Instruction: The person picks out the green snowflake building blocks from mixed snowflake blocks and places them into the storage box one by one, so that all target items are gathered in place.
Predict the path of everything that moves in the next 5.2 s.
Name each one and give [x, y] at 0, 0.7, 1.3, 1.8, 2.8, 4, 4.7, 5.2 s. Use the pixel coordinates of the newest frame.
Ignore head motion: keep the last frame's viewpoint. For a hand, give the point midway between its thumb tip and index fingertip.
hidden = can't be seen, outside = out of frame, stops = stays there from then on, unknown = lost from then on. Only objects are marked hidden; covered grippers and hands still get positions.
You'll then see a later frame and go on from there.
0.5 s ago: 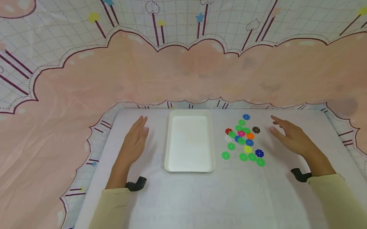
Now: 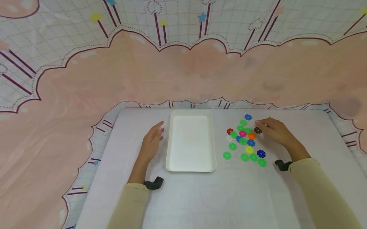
green snowflake block: [248, 131] [248, 131] [248, 130] [249, 130] [238, 126] [213, 120] [195, 120] [187, 124]
left hand: [159, 125] [166, 128] [167, 131] stops
right hand: [253, 123] [244, 129] [244, 129] [245, 128] [235, 124] [211, 119] [194, 120] [185, 124]

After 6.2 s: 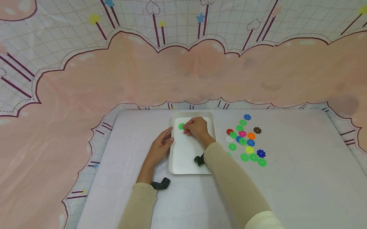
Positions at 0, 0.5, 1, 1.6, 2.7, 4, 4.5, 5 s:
right hand: [180, 126] [180, 126] [180, 126] [180, 126] [186, 125] [226, 116] [236, 118] [238, 121]

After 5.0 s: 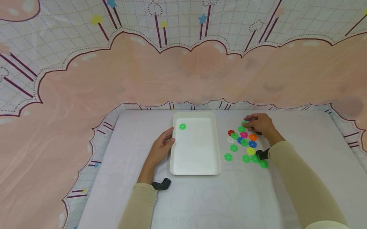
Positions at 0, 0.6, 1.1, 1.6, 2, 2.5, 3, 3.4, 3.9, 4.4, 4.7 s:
green snowflake block: [244, 123] [244, 124] [244, 124] [245, 123] [242, 122] [235, 121] [227, 120] [219, 119] [207, 119] [196, 119] [193, 119]
right hand: [240, 122] [240, 123] [241, 123] [240, 121] [236, 120] [229, 120] [222, 119] [215, 118] [203, 117] [192, 118] [190, 118]

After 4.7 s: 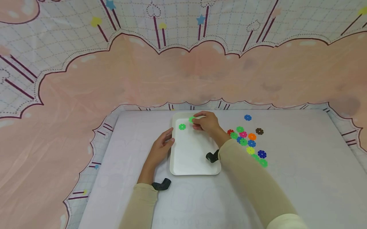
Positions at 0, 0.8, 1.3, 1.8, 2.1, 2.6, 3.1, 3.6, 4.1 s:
green snowflake block: [192, 120] [191, 124] [190, 126] stops
right hand: [189, 118] [189, 123] [188, 125] [188, 127] [188, 127] [188, 127] [188, 127] [188, 126] [186, 125]

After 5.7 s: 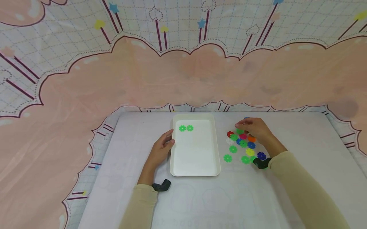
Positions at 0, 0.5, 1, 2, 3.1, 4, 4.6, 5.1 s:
green snowflake block: [240, 131] [240, 131] [239, 131] [241, 131] [242, 128] [239, 127] [229, 125] [220, 126]
right hand: [232, 125] [237, 127] [236, 130] [238, 130] [239, 127] [235, 125] [225, 124] [216, 124]

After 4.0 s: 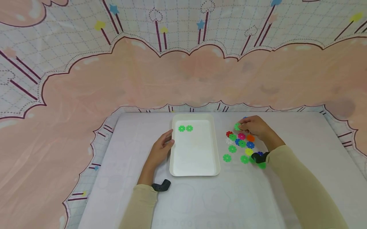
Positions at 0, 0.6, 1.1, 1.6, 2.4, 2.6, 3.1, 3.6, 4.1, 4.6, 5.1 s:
green snowflake block: [238, 127] [228, 125] [219, 126] [211, 127] [195, 128] [191, 130] [185, 134] [183, 135] stops
right hand: [234, 125] [224, 124] [215, 124] [207, 125] [191, 128] [187, 129] [184, 134] [182, 135] stops

